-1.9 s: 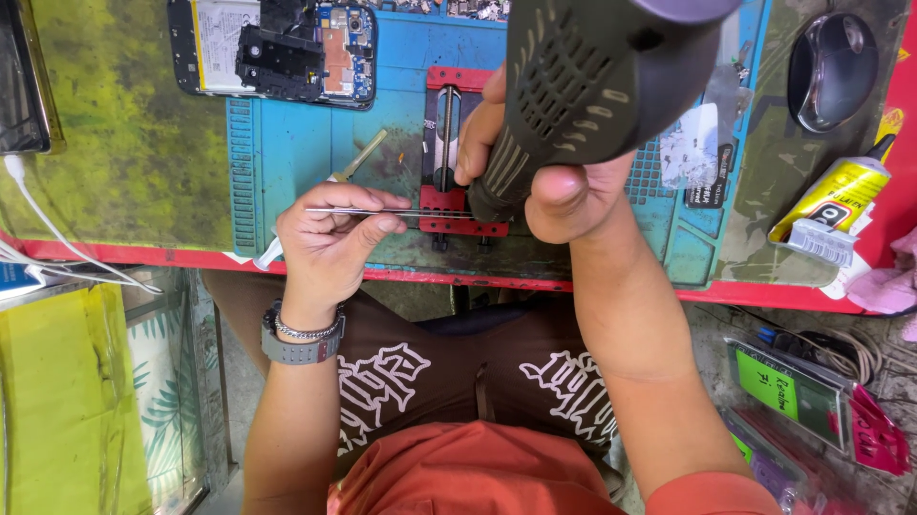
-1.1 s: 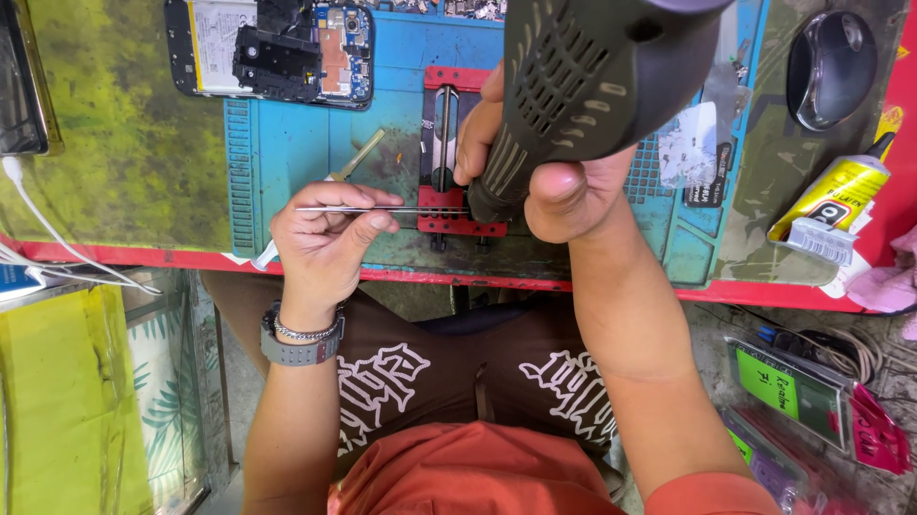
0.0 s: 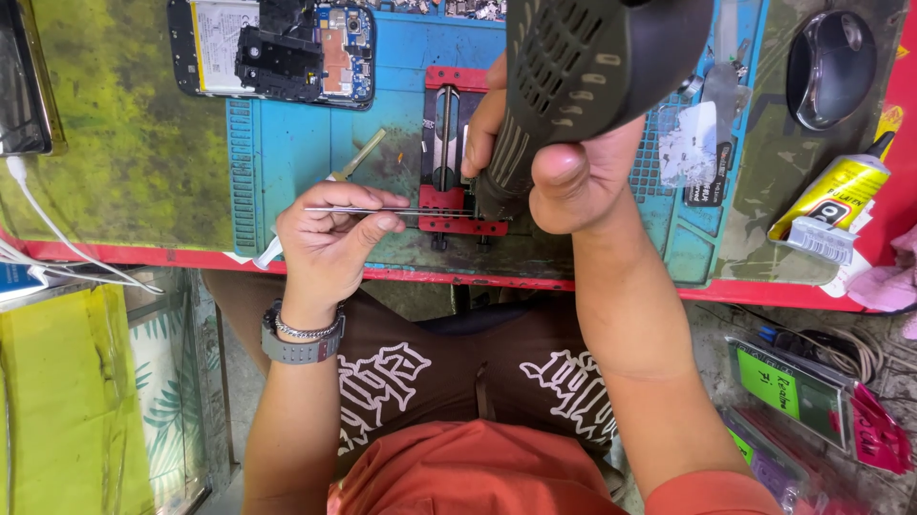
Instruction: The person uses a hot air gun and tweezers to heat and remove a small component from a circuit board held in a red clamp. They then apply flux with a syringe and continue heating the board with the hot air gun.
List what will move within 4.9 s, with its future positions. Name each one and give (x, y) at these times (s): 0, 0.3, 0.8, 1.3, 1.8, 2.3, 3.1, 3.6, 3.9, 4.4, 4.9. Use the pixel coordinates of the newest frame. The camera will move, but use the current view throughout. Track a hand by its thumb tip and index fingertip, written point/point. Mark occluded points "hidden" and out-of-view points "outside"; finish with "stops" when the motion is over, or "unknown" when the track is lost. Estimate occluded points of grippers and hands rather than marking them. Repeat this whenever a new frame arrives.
right hand: (549, 161)/(514, 70) (535, 167)/(512, 70) (539, 171)/(508, 76) (548, 171)/(519, 76) (545, 171)/(513, 72) (551, 157)/(516, 67) (560, 142)/(515, 64) (563, 139)/(510, 62) (545, 146)/(495, 90) (543, 146)/(493, 97) (559, 136)/(513, 64)

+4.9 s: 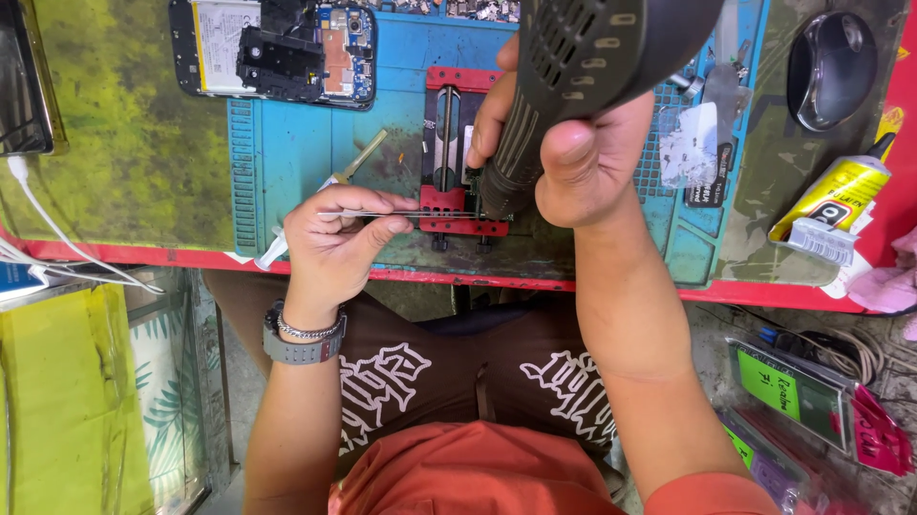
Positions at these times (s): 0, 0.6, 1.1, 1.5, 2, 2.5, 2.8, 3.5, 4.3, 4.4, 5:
right hand: (559, 137)/(514, 65) (563, 134)/(518, 58) (564, 139)/(514, 63) (556, 142)/(509, 72) (560, 139)/(510, 72) (559, 139)/(514, 70) (562, 139)/(516, 66) (571, 134)/(527, 60) (603, 108)/(545, 44) (602, 107)/(539, 35) (643, 50)/(549, 36)

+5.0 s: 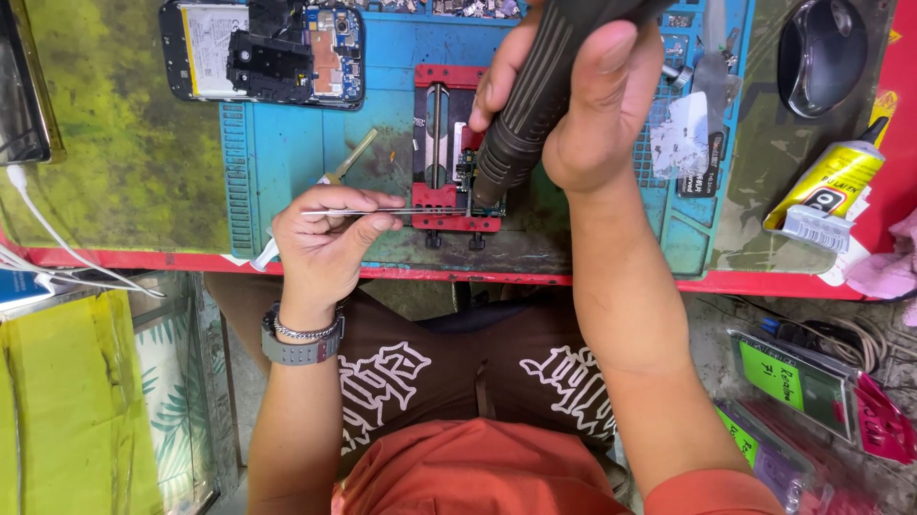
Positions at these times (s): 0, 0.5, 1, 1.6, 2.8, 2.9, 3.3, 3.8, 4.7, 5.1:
black hot air gun: (545, 72) (551, 71) (554, 72) (550, 74) (557, 71) (557, 71) (556, 68) (583, 61) stops
metal tweezers: (378, 212) (372, 210) (369, 211) (375, 216) (373, 212) (374, 213) (378, 210) (359, 198) (369, 211) (369, 210)
left hand: (387, 217)/(372, 209) (378, 214)/(362, 203) (375, 216)/(362, 207) (387, 222)/(374, 218) (383, 217)/(369, 211) (384, 219)/(370, 211) (385, 213)/(372, 207) (366, 199)/(346, 193) (380, 218)/(364, 212) (379, 214)/(365, 211)
right hand: (614, 36)/(527, 28) (633, 31)/(525, 83) (631, 30)/(529, 59) (625, 33)/(528, 45) (641, 22)/(531, 72) (643, 18)/(528, 86) (640, 22)/(523, 84) (693, 17)/(558, 62) (689, 14)/(578, 30) (688, 14)/(574, 37)

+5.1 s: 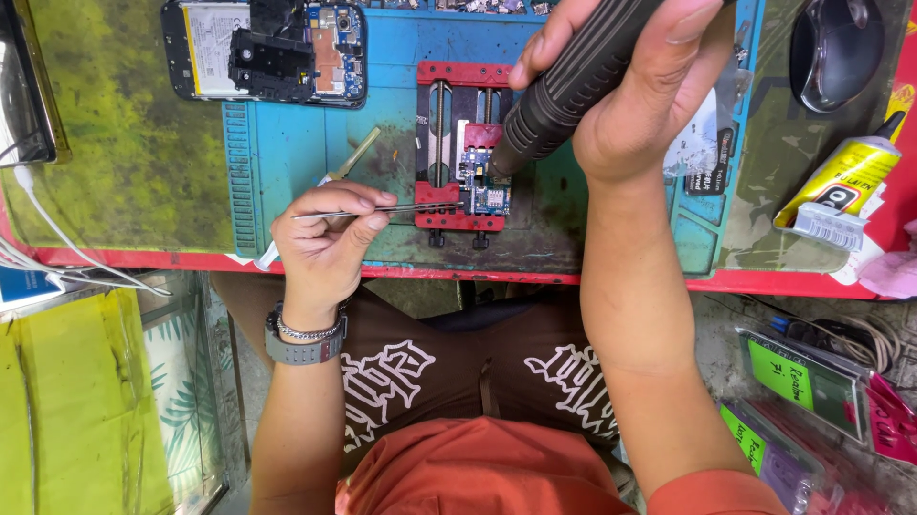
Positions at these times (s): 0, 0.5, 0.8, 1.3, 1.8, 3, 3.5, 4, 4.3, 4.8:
black hot air gun: (590, 60) (591, 60) (590, 61) (591, 61) (592, 62) (579, 44) outside outside outside outside
metal tweezers: (371, 210) (370, 209) (369, 209) (369, 206) (358, 201) (367, 206) (363, 209) (304, 241) (320, 256) (340, 226)
flux syringe: (269, 255) (269, 255) (269, 255) (269, 255) (269, 255) (269, 255) (269, 255) (269, 255) (269, 255) (305, 213)
left hand: (381, 215)/(367, 212) (379, 215)/(362, 210) (377, 215)/(361, 211) (376, 212)/(359, 208) (362, 203)/(346, 199) (374, 209)/(356, 202) (354, 211)/(355, 205) (295, 257)/(277, 262) (324, 267)/(308, 289) (322, 247)/(284, 224)
right hand: (695, 13)/(577, 35) (702, 9)/(586, 30) (701, 12)/(588, 25) (702, 10)/(584, 26) outside/(588, 40) (612, 42)/outside unknown

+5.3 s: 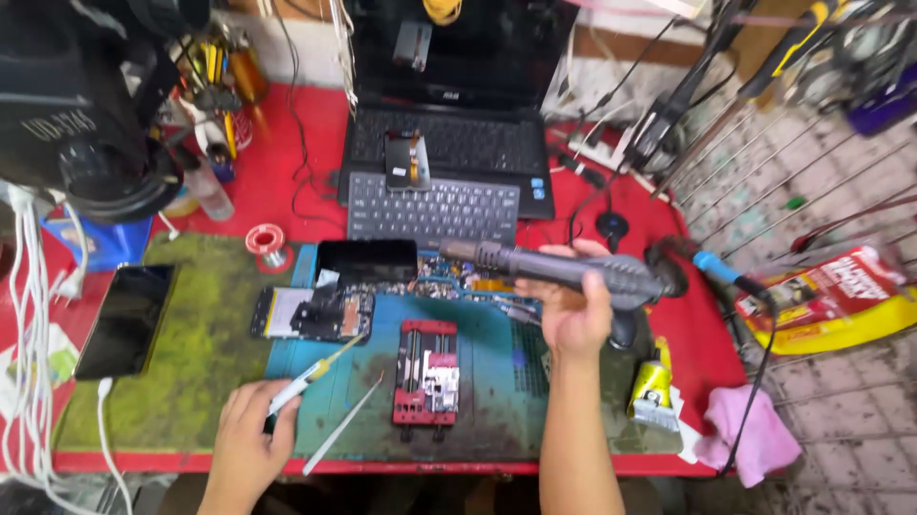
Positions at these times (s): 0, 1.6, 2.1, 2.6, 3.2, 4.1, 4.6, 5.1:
flux syringe: (292, 389) (261, 372) outside (403, 503) (413, 463) stops
yellowish needle cap: (344, 348) (300, 311) (459, 490) (540, 400) (535, 412) stops
left hand: (293, 403)/(291, 383) (266, 378)/(244, 404) outside (398, 514)/outside (413, 470)/(394, 496) stops
right hand: (602, 273)/(580, 249) (599, 290)/(587, 307) (463, 463)/(455, 465) (544, 385)/(540, 385) (530, 397)/(530, 395) stops

